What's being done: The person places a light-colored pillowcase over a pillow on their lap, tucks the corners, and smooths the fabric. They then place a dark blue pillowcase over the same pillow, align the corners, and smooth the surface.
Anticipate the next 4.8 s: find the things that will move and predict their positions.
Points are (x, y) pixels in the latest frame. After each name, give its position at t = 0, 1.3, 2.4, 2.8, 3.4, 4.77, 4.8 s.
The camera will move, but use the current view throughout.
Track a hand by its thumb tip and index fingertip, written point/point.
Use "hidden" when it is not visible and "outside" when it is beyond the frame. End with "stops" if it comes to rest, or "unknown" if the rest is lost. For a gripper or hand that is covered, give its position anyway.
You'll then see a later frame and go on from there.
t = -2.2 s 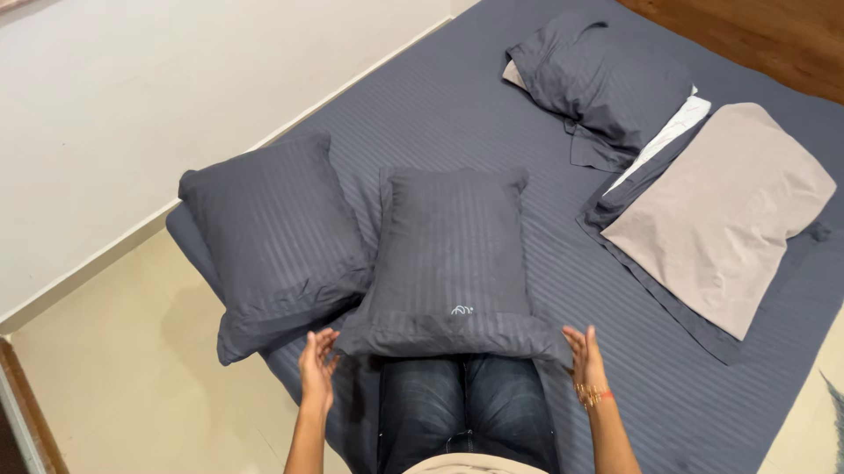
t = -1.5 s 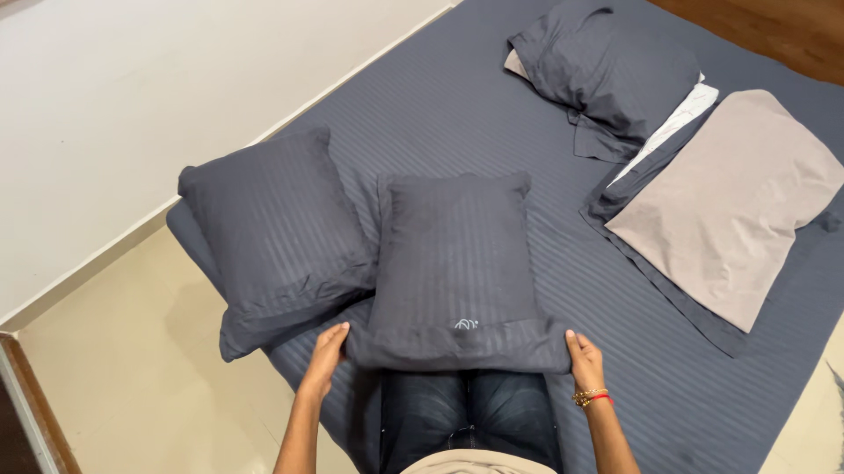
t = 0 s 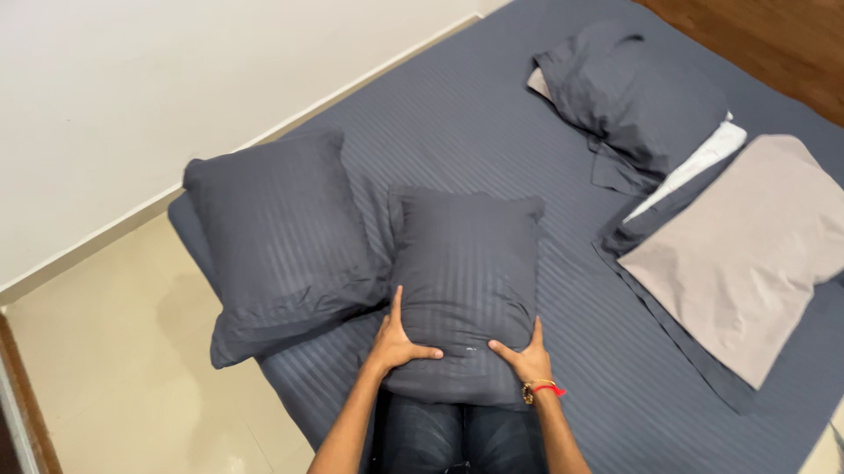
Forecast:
dark blue striped pillow with logo: (464, 292) (274, 199) (342, 203) stops
light beige pillowcase: (744, 253) (744, 253) (744, 253) (788, 226) (768, 230) (609, 320) (602, 321)
white dotted pillow: (696, 165) (696, 165) (696, 165) (696, 165) (727, 149) (552, 230) (552, 230)
dark blue pillowcase: (640, 283) (640, 283) (640, 283) (663, 212) (672, 185) (506, 301) (502, 303)
left hand: (441, 356)/(395, 285) (294, 299)/(275, 230) (531, 286)/(513, 223) (665, 267)/(618, 219) (655, 218)/(643, 196) (469, 277)/(454, 272) (469, 280)/(454, 274)
right hand: (492, 344)/(542, 319) (316, 285)/(307, 223) (616, 364)/(685, 353) (613, 367)/(673, 343) (634, 384)/(684, 362) (727, 377)/(731, 375) (726, 374)/(730, 372)

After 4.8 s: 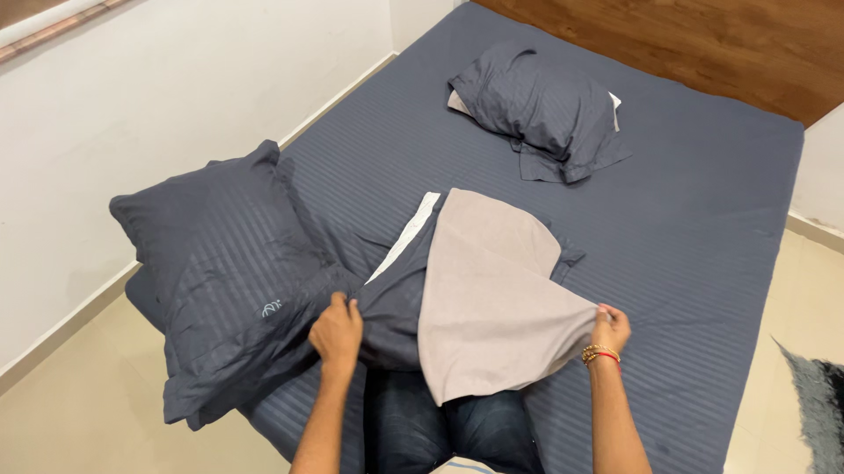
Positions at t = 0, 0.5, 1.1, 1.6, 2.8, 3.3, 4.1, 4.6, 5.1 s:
light beige pillowcase: (488, 292) (426, 300) (363, 295) (371, 299) (304, 314) (303, 317) (308, 331) (308, 347) (304, 342)
white dotted pillow: (410, 230) (410, 230) (410, 230) (410, 230) (410, 230) (397, 310) (412, 425) stops
dark blue pillowcase: (392, 309) (316, 348) (469, 345) (546, 299) (557, 294) (563, 300) stops
left hand: (356, 299)/(342, 298) (353, 317)/(341, 320) (231, 289)/(232, 291) (405, 354)/(378, 305) (311, 326)/(300, 308) (317, 317)/(305, 299) (300, 294)/(319, 290) (370, 358)/(352, 337) (347, 332)/(342, 329)
right hand: (596, 300)/(598, 297) (493, 327)/(506, 288) (548, 340)/(550, 333) (504, 343)/(516, 303) (478, 274)/(499, 249) (406, 346)/(427, 317) (413, 331)/(409, 307) (396, 321)/(391, 319) (396, 310)/(388, 301)

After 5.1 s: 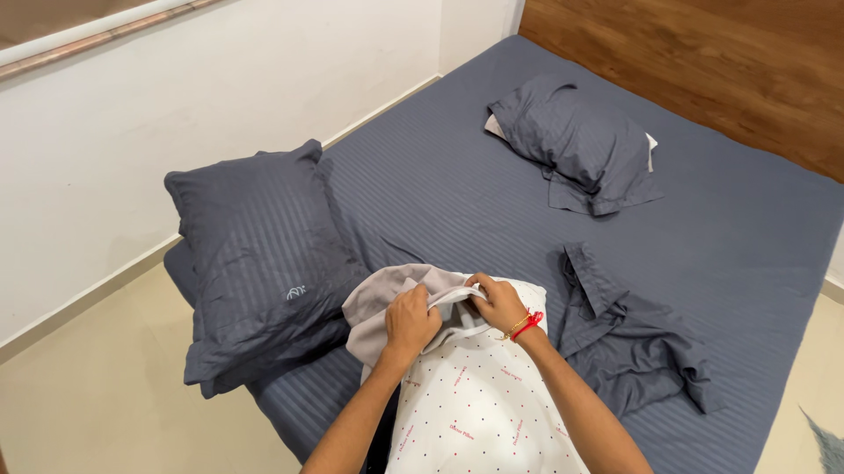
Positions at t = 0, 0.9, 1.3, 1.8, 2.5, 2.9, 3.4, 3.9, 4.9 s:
light beige pillowcase: (389, 303) (442, 213) (470, 264) (453, 296) (486, 183) (466, 244) (469, 235) (459, 229) (454, 240)
white dotted pillow: (477, 392) (477, 392) (477, 392) (477, 392) (477, 392) (477, 392) (457, 342) (465, 333) (471, 355)
left hand: (426, 305)/(422, 301) (391, 164)/(394, 140) (416, 280)/(397, 260) (390, 341)/(396, 326) (415, 187)/(423, 146) (415, 268)/(412, 259) (433, 253)/(424, 248) (417, 259)/(411, 255) (420, 292)/(416, 289)
right hand: (474, 297)/(468, 287) (554, 196)/(556, 167) (560, 298)/(564, 277) (531, 362)/(530, 344) (597, 202)/(608, 186) (526, 286)/(545, 284) (410, 297)/(433, 282) (440, 288)/(460, 277) (507, 276)/(510, 260)

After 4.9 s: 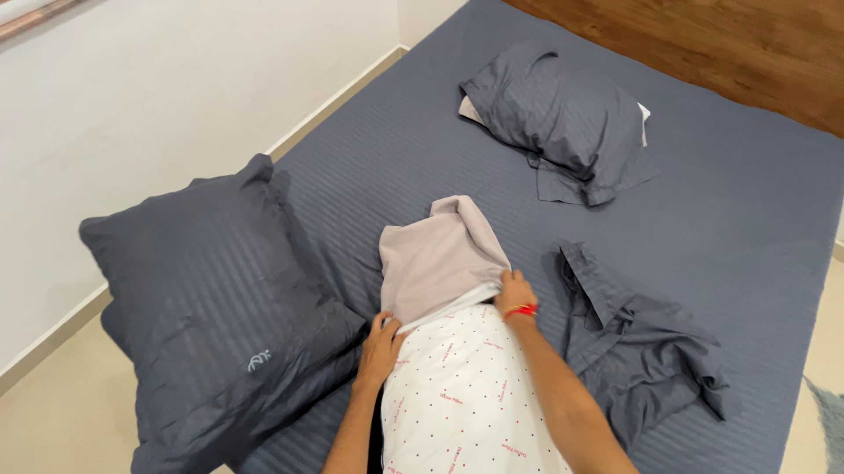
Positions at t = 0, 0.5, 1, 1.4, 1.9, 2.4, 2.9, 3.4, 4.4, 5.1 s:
light beige pillowcase: (439, 263) (445, 259) (449, 263) (445, 262) (444, 267) (452, 272) (449, 275) (453, 280) (452, 292) (437, 309)
white dotted pillow: (467, 395) (467, 395) (475, 379) (474, 378) (472, 383) (478, 398) (477, 401) (472, 412) (472, 412) outside
left hand: (405, 332)/(401, 327) (421, 325)/(422, 309) (505, 334)/(472, 298) (484, 324)/(477, 309) (477, 311)/(470, 305) (475, 317)/(472, 310) (467, 320)/(465, 306) (457, 331)/(461, 326) (403, 353)/(396, 348) (399, 397)/(388, 388)
right hand: (500, 295)/(502, 276) (502, 304)/(506, 293) (517, 294)/(522, 296) (508, 302)/(509, 298) (515, 299)/(519, 297) (532, 322)/(529, 301) (509, 338)/(518, 321) (521, 326)/(538, 313) (521, 372)/(536, 343) (396, 436)/(403, 401)

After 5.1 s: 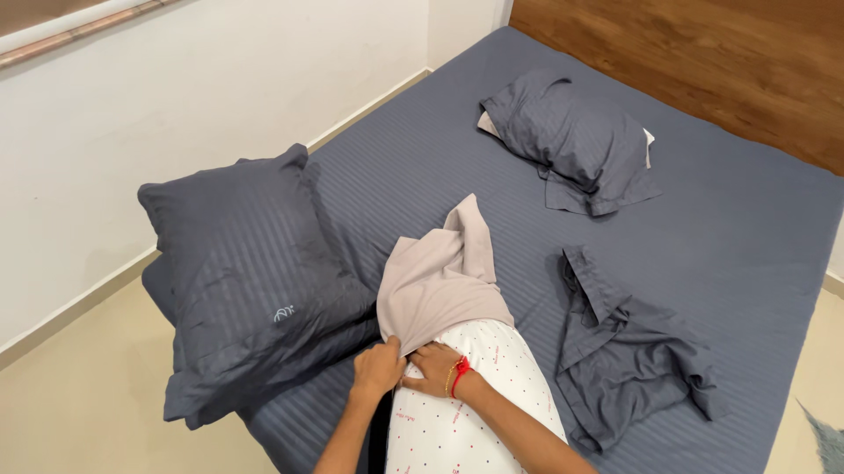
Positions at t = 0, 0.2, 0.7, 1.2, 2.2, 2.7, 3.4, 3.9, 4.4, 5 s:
light beige pillowcase: (440, 283) (438, 284) (438, 281) (445, 285) (463, 299) (459, 309) (445, 302) (438, 308) (442, 315) (443, 318)
white dotted pillow: (472, 392) (466, 473) stops
left hand: (402, 359)/(393, 351) (394, 350)/(390, 332) (397, 344)/(397, 332) (395, 350)/(383, 343) (389, 376)/(387, 363) (379, 388)/(372, 375) (392, 365)/(386, 352) (376, 381)/(372, 365) (375, 396)/(366, 378) (372, 389)/(368, 383)
right hand: (399, 384)/(406, 359) (422, 367)/(419, 353) (513, 321)/(516, 301) (502, 359)/(505, 355) (554, 368)/(569, 345) (559, 377)/(564, 361) (516, 353)/(519, 338) (512, 367)/(512, 355) (537, 392)/(543, 367) (521, 384)/(526, 363)

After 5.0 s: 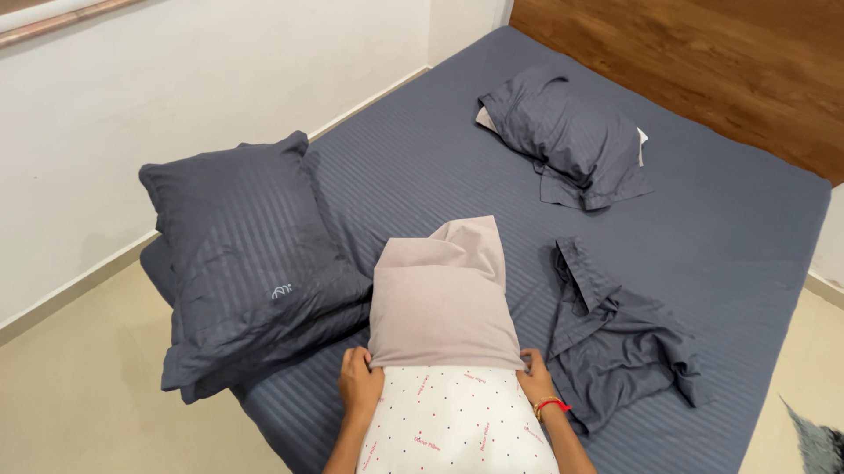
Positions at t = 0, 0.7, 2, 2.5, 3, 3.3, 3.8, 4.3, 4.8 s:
light beige pillowcase: (440, 303) (436, 306) (443, 320) (440, 318) (441, 319) (443, 328) stops
left hand: (370, 370)/(366, 363) (375, 371)/(378, 362) (401, 355)/(396, 353) (386, 360)/(387, 356) (392, 362)/(391, 349) (391, 367)/(385, 375) (410, 358)/(407, 354) (408, 349)/(405, 347) (397, 351)/(389, 359)
right hand: (515, 369)/(521, 349) (528, 374)/(525, 363) (501, 364)/(498, 367) (503, 353)/(507, 359) (497, 356)/(499, 352) (518, 354)/(518, 356) (479, 350)/(482, 345) (472, 342)/(473, 341) (499, 343)/(507, 351)

